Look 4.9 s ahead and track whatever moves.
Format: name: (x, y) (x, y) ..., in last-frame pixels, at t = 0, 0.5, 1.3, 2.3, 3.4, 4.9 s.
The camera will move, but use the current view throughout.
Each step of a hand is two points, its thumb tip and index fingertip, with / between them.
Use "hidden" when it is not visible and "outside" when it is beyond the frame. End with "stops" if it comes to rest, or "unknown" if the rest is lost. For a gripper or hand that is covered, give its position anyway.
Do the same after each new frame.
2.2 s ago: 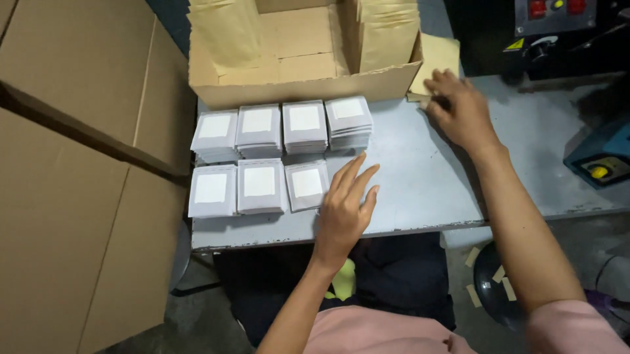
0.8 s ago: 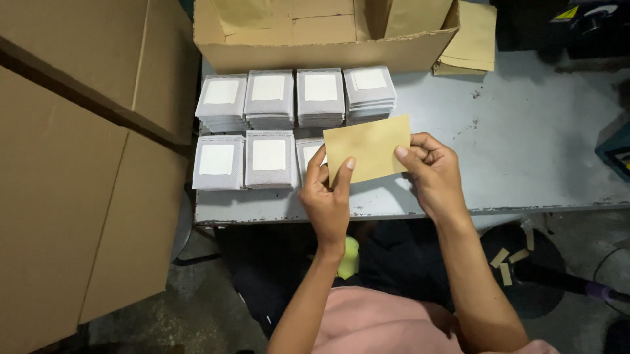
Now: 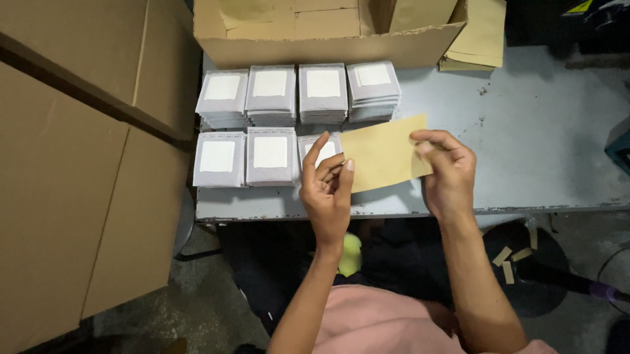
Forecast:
tan paper envelope: (386, 153) (422, 130) (385, 139) (369, 150) (372, 154) (376, 161)
left hand: (347, 165)/(321, 138) (375, 167)/(328, 127) (350, 164)/(349, 167) (333, 160)/(329, 153) (332, 162)/(332, 157) (328, 163)/(340, 162)
right hand: (422, 147)/(416, 136) (392, 163)/(408, 128) (421, 142)/(422, 141) (402, 155)/(420, 144) (398, 149)/(406, 148) (422, 149)/(412, 156)

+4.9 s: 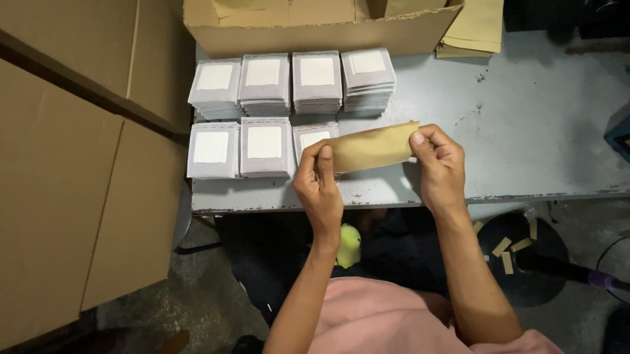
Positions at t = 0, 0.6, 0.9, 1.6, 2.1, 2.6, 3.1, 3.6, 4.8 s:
tan paper envelope: (372, 148) (384, 135) (386, 136) (407, 135) (402, 146) (291, 166) (227, 178) (256, 174) (323, 151)
white filter sachet: (314, 143) (314, 143) (314, 143) (314, 143) (314, 143) (314, 143) (308, 155) (368, 125) (385, 169)
left hand: (323, 150)/(335, 148) (339, 146)/(336, 135) (336, 146)/(337, 138) (360, 154)/(356, 144) (376, 187)/(330, 127) (313, 193)/(243, 134) (237, 208)/(188, 155) (269, 202)/(208, 147) (329, 155)/(276, 130)
right hand: (419, 135)/(409, 142) (416, 131)/(407, 134) (426, 134)/(409, 133) (454, 126)/(431, 125) (430, 187)/(419, 149) (393, 192)/(368, 175) (316, 176)/(301, 163) (400, 126)/(385, 121) (373, 163)/(390, 149)

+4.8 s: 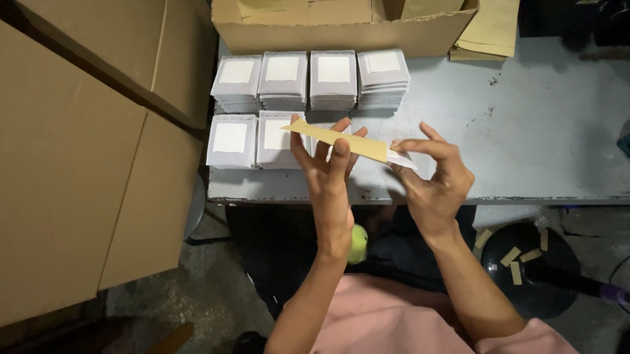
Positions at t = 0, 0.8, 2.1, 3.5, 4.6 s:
tan paper envelope: (338, 141) (376, 151) (382, 131) (374, 126) (402, 133)
left hand: (344, 142)/(294, 121) (355, 141)/(336, 126) (354, 147)/(353, 140) (356, 146)/(353, 160) (369, 173)/(354, 153)
right hand: (384, 155)/(401, 142) (381, 162)/(402, 141) (385, 148)/(397, 120) (386, 150)/(392, 132) (435, 118)/(437, 114)

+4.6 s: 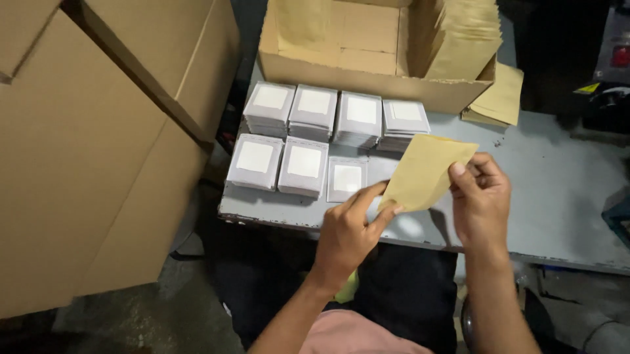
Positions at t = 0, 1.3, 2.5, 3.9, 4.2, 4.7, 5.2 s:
tan paper envelope: (427, 174) (306, 10) stops
tan paper envelope: (500, 94) (500, 94) hidden (505, 91) (515, 129) (400, 167) (414, 188)
left hand: (401, 207)/(387, 186) outside (402, 152)/(407, 130) (413, 192)/(414, 177) (415, 190)/(413, 171) (396, 177)/(381, 163) (396, 177)/(383, 155)
right hand: (457, 166)/(458, 163) (340, 15)/(336, 8) (498, 52)/(506, 36) (501, 123)/(496, 118) (552, 141)/(552, 138) (409, 187)/(421, 156) (430, 176)/(434, 180)

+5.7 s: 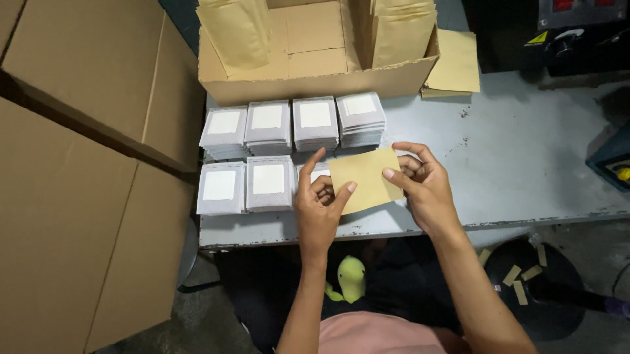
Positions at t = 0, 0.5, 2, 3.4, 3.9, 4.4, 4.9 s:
left hand: (351, 186)/(321, 152) (347, 184)/(321, 156) (355, 193)/(352, 194) (334, 179)/(334, 183) (332, 179)/(334, 182) (336, 180)/(339, 181) (337, 179)/(341, 178)
right hand: (381, 173)/(392, 146) (374, 177)/(373, 166) (409, 158)/(408, 162) (391, 171)/(405, 164) (385, 171)/(391, 162) (389, 169)/(391, 168) (382, 176)/(387, 171)

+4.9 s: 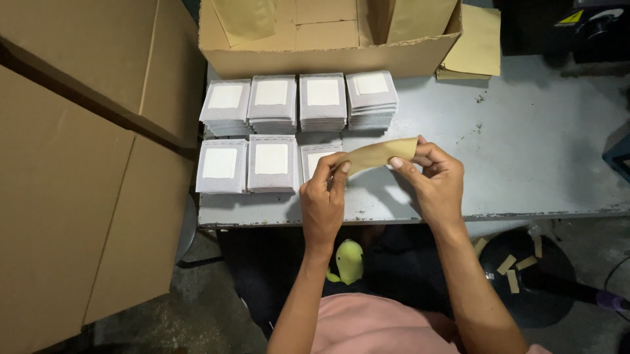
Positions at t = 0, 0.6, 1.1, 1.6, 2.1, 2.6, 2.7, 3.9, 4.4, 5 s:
tan paper envelope: (380, 154) (392, 153) (398, 152) (395, 180) (310, 190) (247, 203) (246, 203) (370, 161) (339, 166) (349, 162)
white filter sachet: (317, 161) (317, 161) (317, 161) (317, 161) (317, 161) (313, 174) (312, 174) (443, 148) (423, 175) (418, 175)
left hand: (345, 162)/(349, 161) (358, 166)/(359, 164) (365, 172)/(361, 155) (388, 208)/(323, 148) (333, 199)/(261, 152) (263, 209)/(195, 175) (259, 211)/(192, 176) (391, 169)/(327, 125) (356, 174)/(293, 142) (367, 171)/(309, 136)
right hand: (392, 161)/(398, 156) (431, 144)/(417, 151) (439, 140)/(424, 149) (424, 200)/(413, 186) (413, 202)/(393, 204) (310, 191)/(338, 143) (312, 195)/(335, 144) (443, 152)/(458, 147) (412, 178)/(429, 176) (401, 175)/(411, 176)

